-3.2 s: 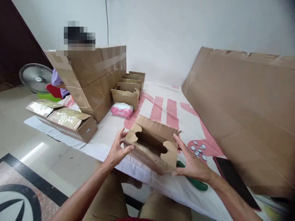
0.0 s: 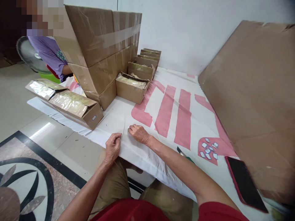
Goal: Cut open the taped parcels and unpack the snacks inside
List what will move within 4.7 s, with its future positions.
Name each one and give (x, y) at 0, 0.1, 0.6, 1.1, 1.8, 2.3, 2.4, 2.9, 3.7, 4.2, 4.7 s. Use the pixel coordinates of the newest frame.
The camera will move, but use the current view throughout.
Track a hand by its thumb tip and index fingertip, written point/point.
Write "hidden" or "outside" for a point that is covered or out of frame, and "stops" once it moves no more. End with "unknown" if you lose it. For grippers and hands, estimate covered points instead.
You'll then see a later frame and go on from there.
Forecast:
small taped cardboard box: (77, 109) (77, 109) (77, 109) (77, 109) (77, 109) (77, 109) (77, 109) (77, 109) (131, 132) (151, 145) (152, 144)
small blue-edged white label: hidden hidden (142, 138) (154, 152) (205, 150) hidden hidden hidden hidden hidden hidden
left hand: (120, 138)/(123, 136) (120, 138)/(123, 136) (137, 141)/(136, 138) (158, 155)/(153, 156) (166, 168)/(161, 167) (134, 151)/(133, 149) (96, 131)/(95, 126) (60, 105)/(52, 103) (108, 124)/(106, 118) (130, 137)/(125, 128) (129, 134)/(125, 127)
right hand: (132, 132)/(131, 134) (132, 130)/(131, 133) (145, 138)/(142, 139) (161, 156)/(160, 156) (205, 149)/(206, 148) (209, 147)/(209, 148) (190, 141)/(191, 143) (96, 124)/(101, 100) (147, 144)/(150, 118) outside/(190, 179) outside/(201, 173)

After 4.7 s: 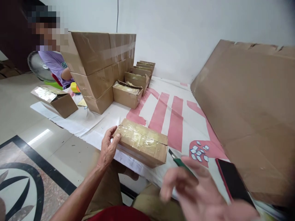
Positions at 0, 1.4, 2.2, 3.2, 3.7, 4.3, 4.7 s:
small taped cardboard box: (141, 143) (141, 142) (144, 143) (142, 144) (143, 145) (142, 148) (141, 150)
green utility knife: (182, 165) (141, 129) (154, 139) (176, 158) (185, 165) stops
red snack bag: hidden hidden hidden hidden (142, 144) (135, 143) (145, 122)
left hand: (119, 133)/(117, 127) (119, 124)/(123, 118) (121, 127)/(125, 121) (118, 136)/(117, 122) (111, 150)/(115, 149) (109, 155)/(116, 153) (107, 154)/(114, 150)
right hand: (212, 210)/(174, 159) (143, 132)/(141, 130) (155, 139)/(159, 145) (178, 155)/(175, 150) (161, 128)/(160, 129) (143, 141)/(141, 143) (169, 126)/(164, 130)

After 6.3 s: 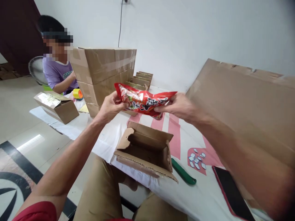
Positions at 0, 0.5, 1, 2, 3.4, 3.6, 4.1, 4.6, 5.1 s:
small taped cardboard box: (146, 151) (146, 151) (146, 151) (126, 124) (121, 113) (119, 111) stops
red snack bag: (145, 101) (126, 111) (127, 109) (127, 103) hidden hidden hidden hidden hidden
left hand: (132, 105)/(127, 96) (118, 111)/(117, 109) (120, 115)/(117, 109) (108, 122)/(108, 119) (124, 131)/(118, 122) (111, 129)/(111, 124) (98, 124)/(101, 121) stops
right hand: (152, 110)/(152, 103) (130, 108)/(131, 109) (141, 113)/(143, 113) (136, 140)/(147, 119) (129, 132)/(132, 124) (133, 131)/(131, 128) (128, 128)/(129, 133) (103, 122)/(102, 121) (103, 119)/(102, 121)

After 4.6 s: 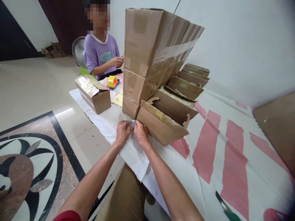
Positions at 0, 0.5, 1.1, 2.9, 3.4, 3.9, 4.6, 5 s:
small taped cardboard box: (165, 122) (165, 122) (165, 122) (169, 120) (169, 118) (172, 116) stops
small blue-edged white label: (133, 122) (131, 121) outside hidden hidden hidden hidden hidden
right hand: (135, 124)/(133, 121) (134, 121)/(132, 122) outside (165, 141)/(178, 131) (167, 139)/(178, 129) (174, 140)/(180, 131) (175, 137)/(176, 129) (175, 136)/(178, 130)

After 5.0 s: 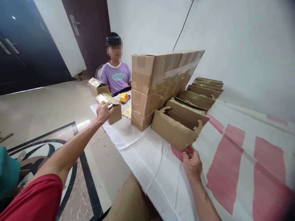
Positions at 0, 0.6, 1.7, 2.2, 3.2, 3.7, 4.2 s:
small taped cardboard box: (110, 108) (118, 127) (188, 213) outside outside outside outside
left hand: (112, 109)/(110, 106) (120, 124)/(118, 125) (168, 186)/(156, 158) (181, 187)/(177, 166) (181, 187)/(187, 185) (177, 187)/(186, 187) (179, 190)/(187, 189)
right hand: (184, 151)/(187, 146) (184, 154)/(186, 147) outside outside outside outside outside

